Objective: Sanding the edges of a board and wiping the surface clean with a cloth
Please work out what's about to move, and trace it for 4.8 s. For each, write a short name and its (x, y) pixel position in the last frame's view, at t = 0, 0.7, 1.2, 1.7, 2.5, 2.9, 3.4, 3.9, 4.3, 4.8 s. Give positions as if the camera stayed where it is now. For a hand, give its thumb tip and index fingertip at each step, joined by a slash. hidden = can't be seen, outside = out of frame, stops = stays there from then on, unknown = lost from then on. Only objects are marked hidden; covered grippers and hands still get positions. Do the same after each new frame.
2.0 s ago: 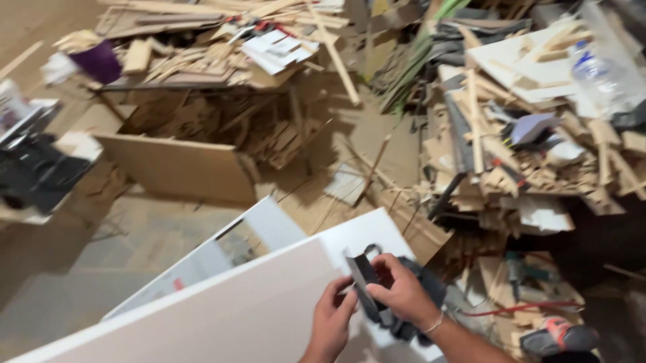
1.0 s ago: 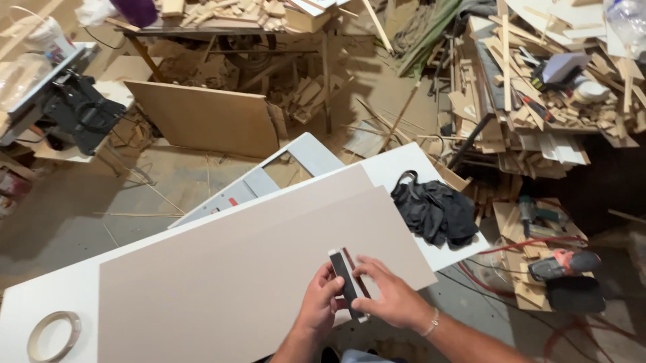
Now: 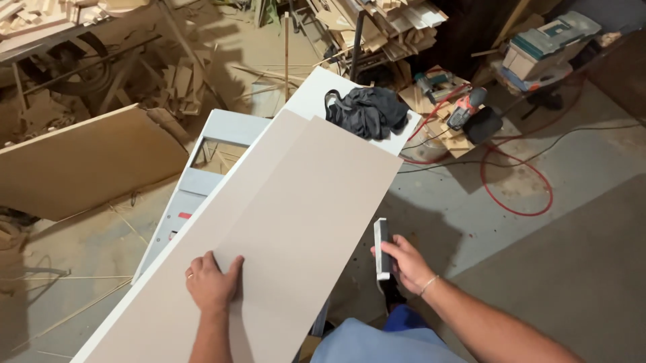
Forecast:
sanding block: (383, 249) (378, 218) (386, 218) (398, 127) (365, 106) (321, 33) (329, 43) (329, 44) (333, 46) (335, 26)
beige laminated board: (278, 262) (269, 260) (262, 256) (253, 203) (256, 199) (265, 199) (259, 205) (263, 207) (257, 199) (246, 214)
left hand: (239, 259)/(211, 256) (312, 301)/(312, 283) (292, 286)/(293, 278) (198, 275)/(198, 244) (267, 124)/(251, 130) (282, 109)/(262, 120) (285, 107)/(264, 119) (287, 108)/(267, 120) (287, 99)/(269, 100) (298, 89)/(280, 92)
right hand: (382, 245)/(384, 244) (378, 214)/(377, 212) (385, 214)/(380, 210) (397, 136)/(398, 126) (365, 117)/(367, 106) (331, 43)/(319, 24) (338, 52)/(324, 36) (338, 56)/(326, 34) (345, 55)/(329, 42) (344, 35)/(326, 27)

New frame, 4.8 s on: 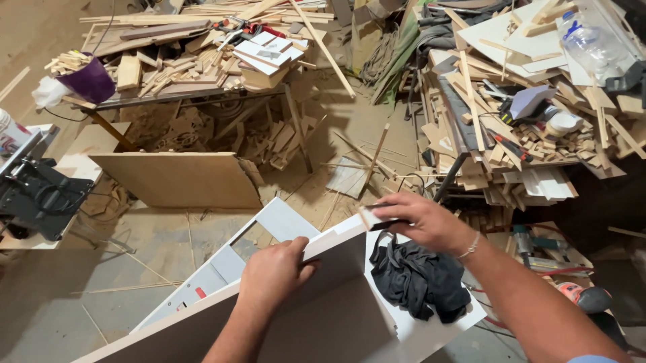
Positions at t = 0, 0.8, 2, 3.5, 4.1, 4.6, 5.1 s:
sanding block: (381, 217) (393, 226) outside outside outside outside outside
beige laminated board: (257, 302) (238, 315) outside outside outside outside outside
left hand: (314, 264)/(295, 260) (343, 255)/(330, 242) outside outside outside outside outside
right hand: (387, 229)/(371, 215) (395, 240)/(388, 215) outside/(73, 350) outside outside outside outside

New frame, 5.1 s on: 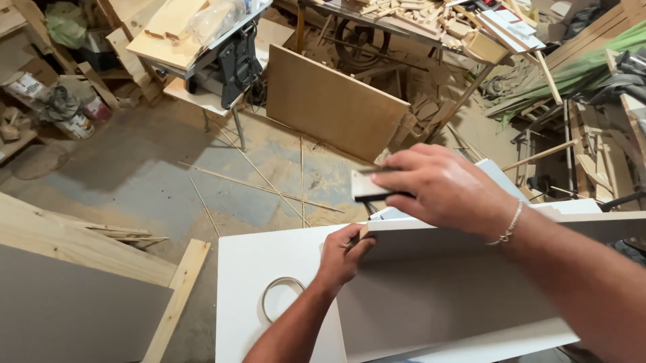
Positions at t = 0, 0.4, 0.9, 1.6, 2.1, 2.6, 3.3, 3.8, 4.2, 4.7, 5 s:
sanding block: (378, 185) (364, 220) (358, 217) (345, 219) (336, 220) (381, 208) (351, 209) (359, 223) (359, 183) (415, 165) (413, 169)
beige laminated board: (495, 240) (506, 234) (488, 232) (481, 238) (485, 236) (495, 239) (504, 236) (495, 239) (490, 236) (505, 228) (507, 226)
left hand: (376, 239)/(374, 237) (373, 235)/(369, 238) (374, 235)/(369, 237) (366, 244)/(362, 244) (368, 247)/(364, 244) (372, 248)/(365, 244) (372, 247)/(364, 247) (369, 248)/(362, 247) (370, 247)/(365, 242) (374, 221)/(381, 226) (344, 184)/(357, 186)
right hand: (388, 202)/(380, 184) (375, 235)/(378, 223) (372, 227)/(380, 215) (344, 222)/(357, 227) (340, 207)/(351, 212) (390, 227)/(383, 210) (360, 226)/(351, 210) (368, 231)/(378, 225) (369, 191)/(377, 187) (410, 177)/(413, 163) (409, 181)/(413, 164)

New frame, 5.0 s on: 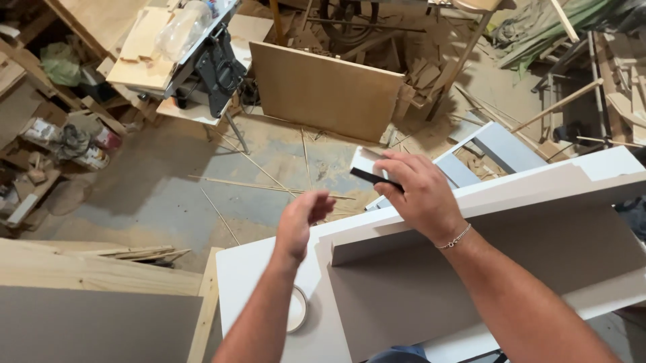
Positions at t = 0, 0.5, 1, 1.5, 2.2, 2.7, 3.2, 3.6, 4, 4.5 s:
sanding block: (376, 169) (372, 180) (317, 203) (319, 237) stops
beige laminated board: (485, 220) (490, 212) (488, 214) (488, 210) (500, 213) (502, 212) stops
left hand: (312, 193)/(328, 192) (365, 196)/(377, 159) (309, 237)/(302, 194) (327, 261)/(313, 233) (322, 258)/(309, 236) (322, 256)/(313, 235) (320, 256)/(312, 235) (320, 258)/(312, 237) (320, 259)/(311, 238) (317, 253)/(313, 231)
right hand: (373, 183)/(374, 164) (369, 196)/(383, 182) (365, 193)/(375, 161) (355, 243)/(377, 231) (351, 243)/(375, 232) stops

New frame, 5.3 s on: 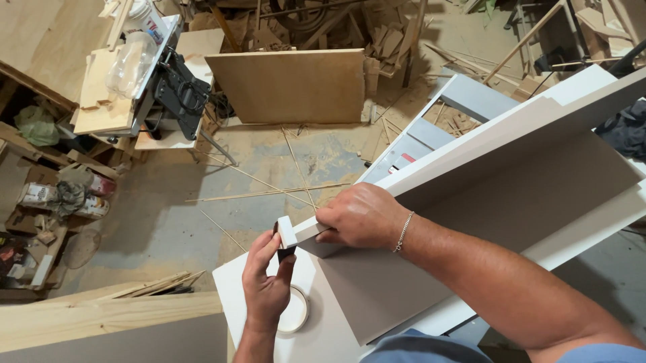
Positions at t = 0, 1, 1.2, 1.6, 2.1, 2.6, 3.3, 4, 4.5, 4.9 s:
sanding block: (286, 237) (271, 283) (264, 284) (266, 243) (283, 246) (277, 247) (339, 174) (332, 173) (346, 163) (483, 227)
beige laminated board: (464, 171) (427, 196) (429, 195) (452, 186) (464, 180) (460, 184) (488, 181) (493, 187) (493, 187) (526, 192)
left hand: (289, 256)/(279, 236) (278, 292)/(266, 276) (268, 291)/(255, 277) (275, 260)/(259, 238) (284, 256)/(279, 241) (278, 261)/(275, 242) (324, 174)/(328, 157) (311, 177)/(309, 174) (329, 177)/(330, 161) (391, 237)/(376, 229)
right hand: (318, 237)/(339, 222) (305, 238)/(293, 236) (317, 243)/(298, 224) (347, 222)/(340, 207) (348, 224)/(341, 212) (345, 227)/(340, 214) (354, 181)/(341, 170) (338, 183)/(341, 181) (360, 156)/(349, 156) (501, 231)/(479, 210)

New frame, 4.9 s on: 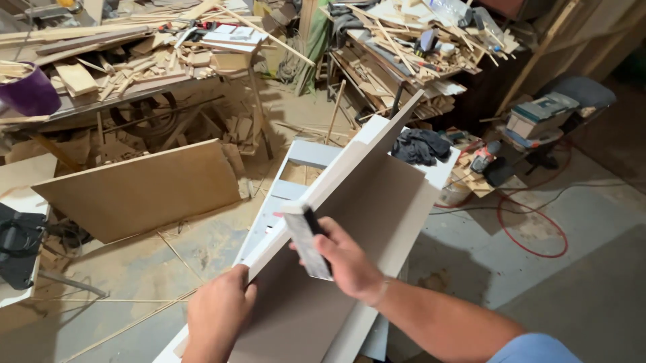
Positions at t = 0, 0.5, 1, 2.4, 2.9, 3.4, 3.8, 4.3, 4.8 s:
sanding block: (309, 242) (429, 290) (457, 233) hidden hidden (399, 251) (405, 286) outside (412, 255)
beige laminated board: (328, 207) (345, 258) (376, 261) (303, 298) (332, 269) (355, 246) (377, 242) (368, 247) (379, 243)
left hand: (256, 285)/(242, 284) outside/(317, 349) outside/(363, 350) outside unknown
right hand: (316, 239)/(305, 232) (431, 286)/(427, 285) (463, 229)/(457, 229) unknown

